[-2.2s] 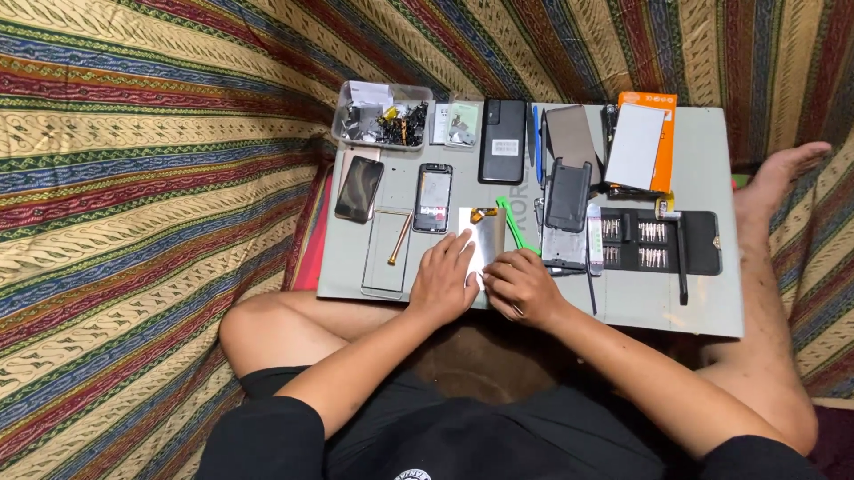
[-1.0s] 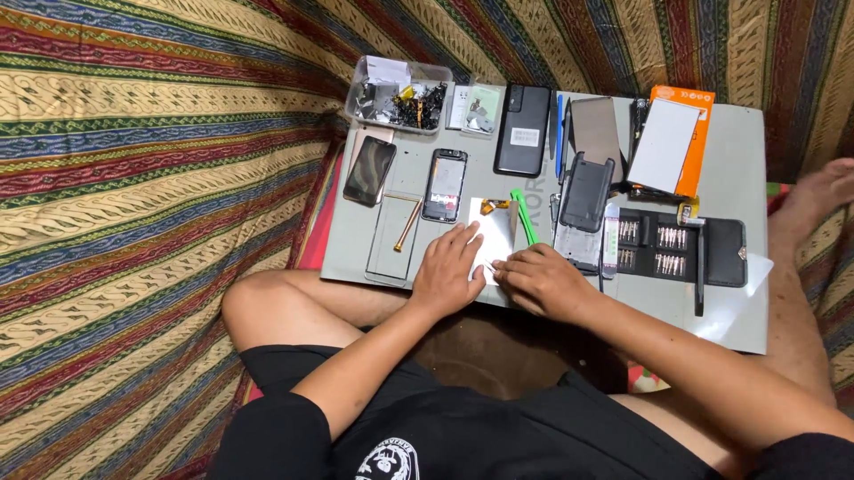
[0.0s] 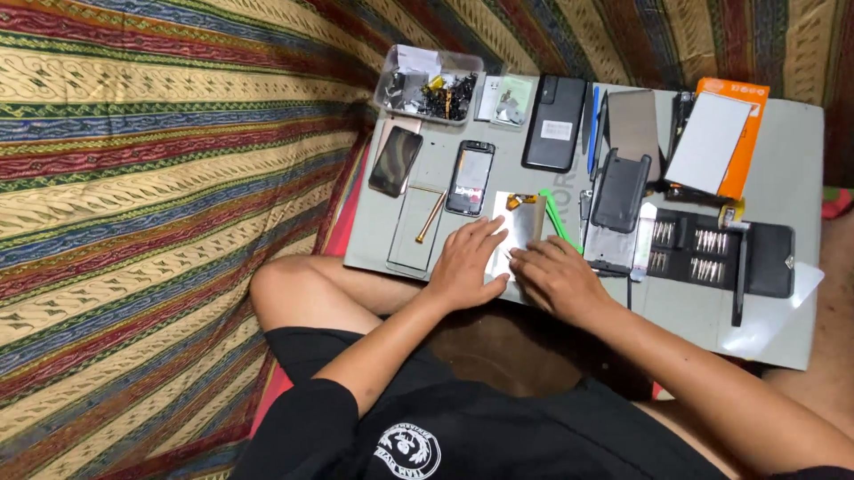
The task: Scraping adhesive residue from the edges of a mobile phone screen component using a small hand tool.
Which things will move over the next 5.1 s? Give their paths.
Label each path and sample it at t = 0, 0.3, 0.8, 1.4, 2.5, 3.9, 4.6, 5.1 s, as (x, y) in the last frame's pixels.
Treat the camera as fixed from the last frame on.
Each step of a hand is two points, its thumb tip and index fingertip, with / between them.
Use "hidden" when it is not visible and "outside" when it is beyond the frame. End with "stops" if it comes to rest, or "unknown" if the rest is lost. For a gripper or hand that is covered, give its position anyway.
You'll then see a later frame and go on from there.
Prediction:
left hand: (506, 277)/(506, 231) (507, 281)/(507, 236) (506, 280)/(508, 236) (506, 279)/(507, 236) (508, 277)/(507, 236) (510, 277)/(506, 236) (510, 277)/(505, 237) (506, 240)/(505, 208)
right hand: (521, 279)/(513, 262) (521, 284)/(511, 267) (519, 280)/(511, 266) (520, 284)/(512, 270) (526, 287)/(516, 271) (527, 280)/(518, 270) (525, 277)/(519, 267) (538, 253)/(540, 248)

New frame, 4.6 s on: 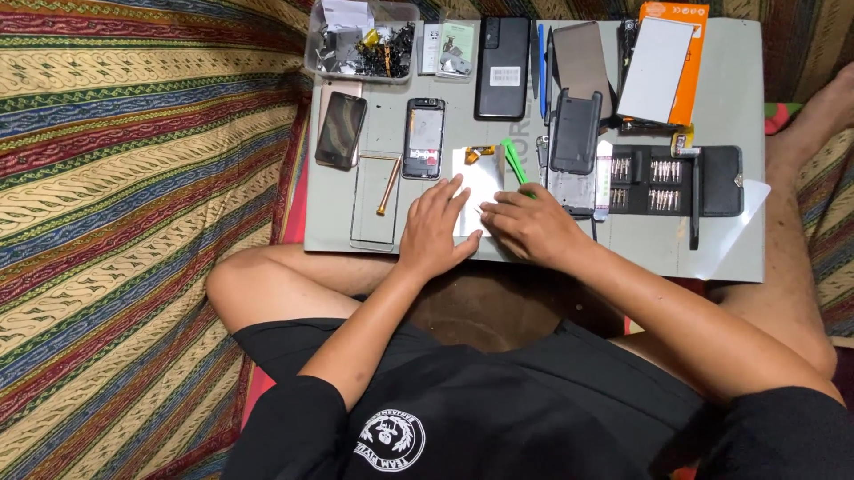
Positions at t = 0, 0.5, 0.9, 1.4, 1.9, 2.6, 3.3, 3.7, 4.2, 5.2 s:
silver backlight sheet with orange flex cable: (478, 188) (477, 188) (492, 189) (478, 205) (473, 212) (483, 189) (468, 193) (488, 172) (661, 59) (657, 71)
metal tweezers: hidden hidden (540, 183) (533, 183) (553, 168) (564, 153) (572, 164) hidden hidden (557, 172)
left hand: (479, 232)/(468, 191) (470, 193)/(463, 160) (476, 144)/(475, 144) (472, 139)/(480, 126) (484, 136)/(491, 133) (467, 133)/(505, 162) (458, 178)/(453, 177) (481, 173)/(479, 171) (483, 204)/(482, 188) (475, 223)/(451, 183)
right hand: (495, 229)/(487, 219) (504, 202)/(505, 197) (521, 179)/(523, 174) (517, 178)/(517, 179) (544, 167)/(534, 161) (553, 151)/(548, 143) (576, 155)/(551, 156) (517, 194)/(520, 204) (657, 92)/(663, 103) (554, 178)/(550, 167)

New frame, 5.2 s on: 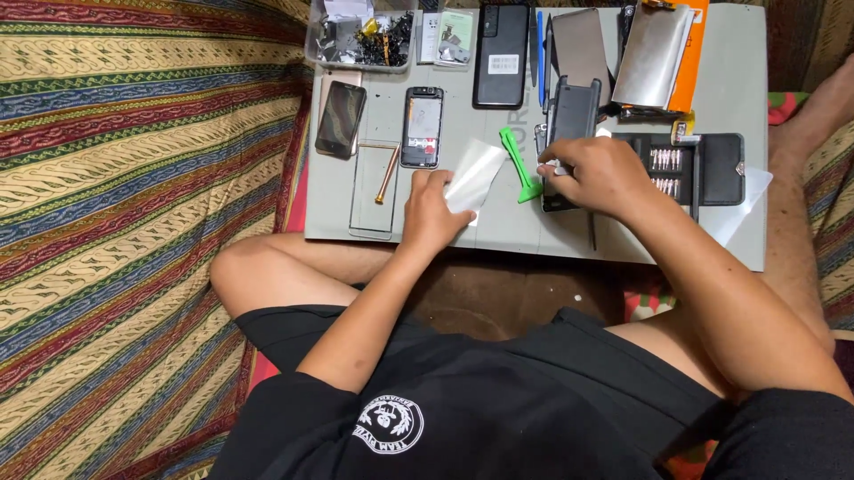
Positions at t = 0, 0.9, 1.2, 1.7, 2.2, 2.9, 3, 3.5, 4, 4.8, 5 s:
thin shiny film sheet: (474, 179) (493, 158) (496, 163) (500, 153) (503, 162) (647, 72) (648, 71) (645, 62) (685, 79) stops
metal tweezers: (554, 165) hidden hidden hidden hidden hidden hidden hidden hidden (586, 145) (602, 135)
left hand: (472, 217)/(449, 177) (472, 173)/(472, 155) (475, 178)/(479, 168) (480, 183)/(478, 154) (482, 186)/(480, 154) (471, 196)/(477, 169) (469, 197)/(476, 170) (426, 176)/(418, 150) (384, 173)/(381, 168) (383, 174)/(375, 157) (415, 176)/(410, 155)
right hand: (550, 172)/(547, 161) (522, 174)/(518, 162) (521, 171)/(512, 163) (519, 171)/(511, 150) (531, 166)/(520, 151) (689, 53)/(687, 44) (684, 53)/(684, 34) (670, 63)/(657, 50) (585, 124)/(557, 128) (580, 144)/(564, 133) (596, 136)/(582, 125)

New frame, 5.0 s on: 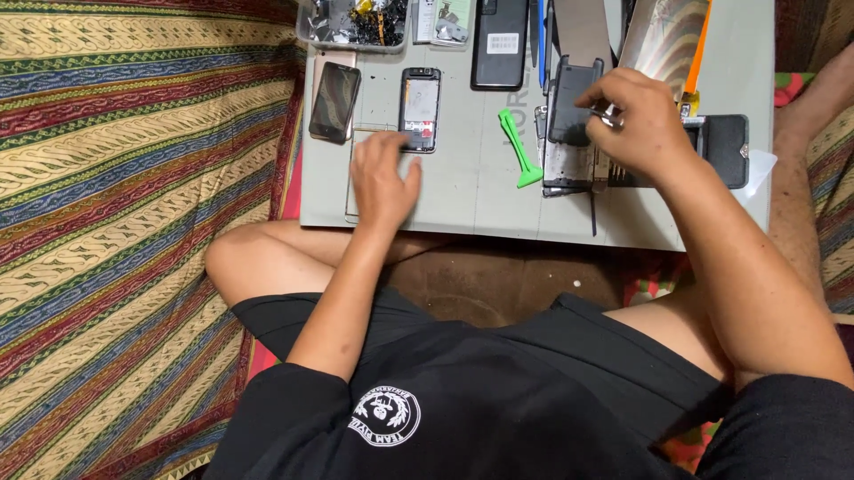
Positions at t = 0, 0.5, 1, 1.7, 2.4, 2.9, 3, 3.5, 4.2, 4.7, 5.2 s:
metal tweezers: (606, 116) hidden hidden hidden hidden (591, 106) (606, 100) (604, 108) (600, 121) (586, 145) (568, 104)
green plastic pry tool: (519, 148) (543, 140) (535, 139) (546, 109) stops
black phone back cover: (572, 97) (572, 97) (594, 98) (691, 38) (664, 54) (657, 56) stops
black-edged grey phone frame: (567, 161) (567, 161) (567, 161) (576, 135) (566, 118) (547, 91) (566, 93) (710, 73) (582, 88) (584, 93) (579, 60)
white-edged phone frame: hidden hidden hidden (529, 173) (529, 173) (529, 173) (529, 173) (534, 146) (505, 126) stops
left hand: (413, 161)/(406, 139) (524, 220)/(535, 189) (528, 213)/(531, 176) (577, 171)/(542, 124) (540, 127)/(532, 138) (523, 129)/(530, 120) (535, 139)/(532, 124) (545, 190)/(521, 133) (481, 149)/(488, 132) (502, 151)/(500, 135) (493, 151)/(498, 128)
right hand: (599, 117)/(585, 106) (613, 121)/(600, 113) (587, 146)/(586, 140) (690, 55)/(700, 35) (647, 95)/(652, 89) (565, 118)/(567, 123) (580, 121)/(584, 115) (742, 46)/(745, 54) (602, 116)/(616, 114) (603, 102)/(605, 117) (592, 98)/(590, 88)

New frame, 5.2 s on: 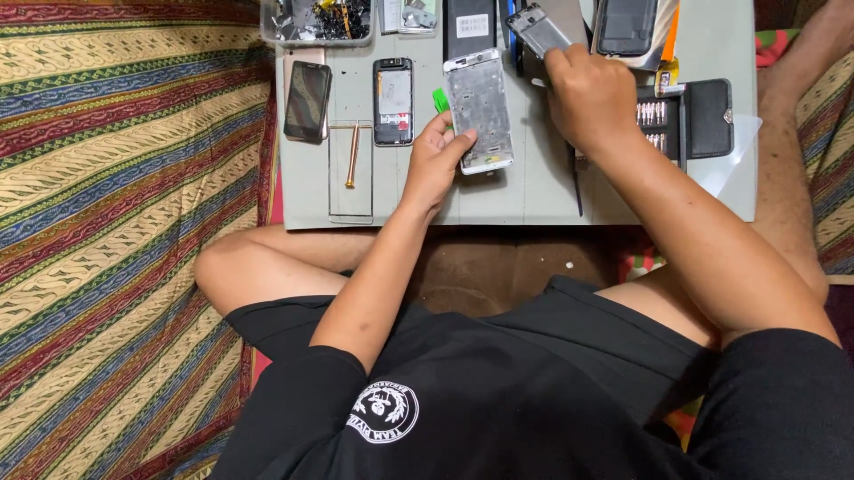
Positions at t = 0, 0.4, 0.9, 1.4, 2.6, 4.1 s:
metal tweezers: (540, 83) (542, 87) (579, 82) (545, 127) (541, 144) (542, 140)
white-edged phone frame: (479, 112) (479, 121) (479, 147) (472, 146) (461, 143) (470, 149)
left hand: (469, 139)/(472, 115) (474, 137)/(472, 121) (475, 165)/(492, 124) (430, 111)/(486, 98) (413, 108)/(477, 93) (425, 111)/(485, 103)
right hand: (565, 74)/(561, 64) (550, 88)/(565, 69) (593, 29)/(546, 54) (513, 135)/(514, 122) (501, 159)/(515, 159) (502, 147)/(516, 151)

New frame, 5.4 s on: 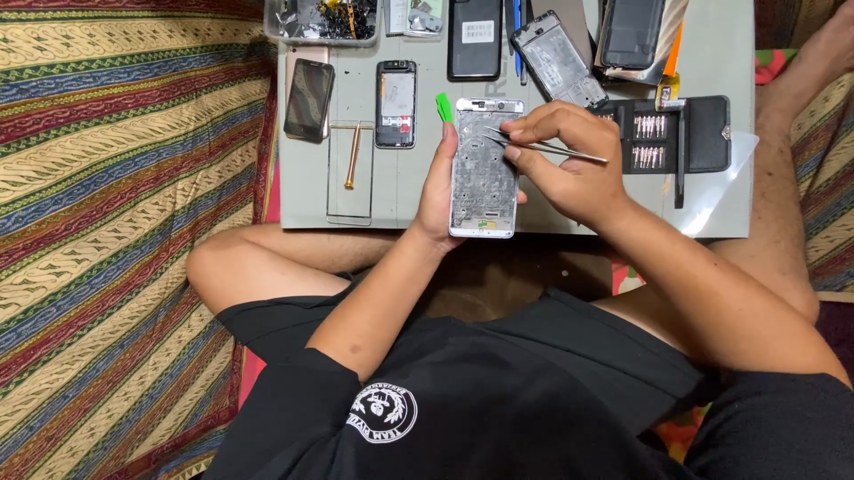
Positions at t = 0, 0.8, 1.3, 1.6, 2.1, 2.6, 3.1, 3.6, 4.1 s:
metal tweezers: (547, 148) (558, 138) (580, 131) (578, 136) (583, 137) (592, 132) (592, 137) (594, 132) (597, 132)
right hand: (504, 143)/(518, 145) (532, 140)/(538, 134) (543, 135)/(554, 129) (540, 138)/(551, 128) (540, 142)/(551, 130) (550, 139)/(565, 126) (549, 142)/(560, 131) (552, 140)/(565, 131) (553, 141)/(568, 131)

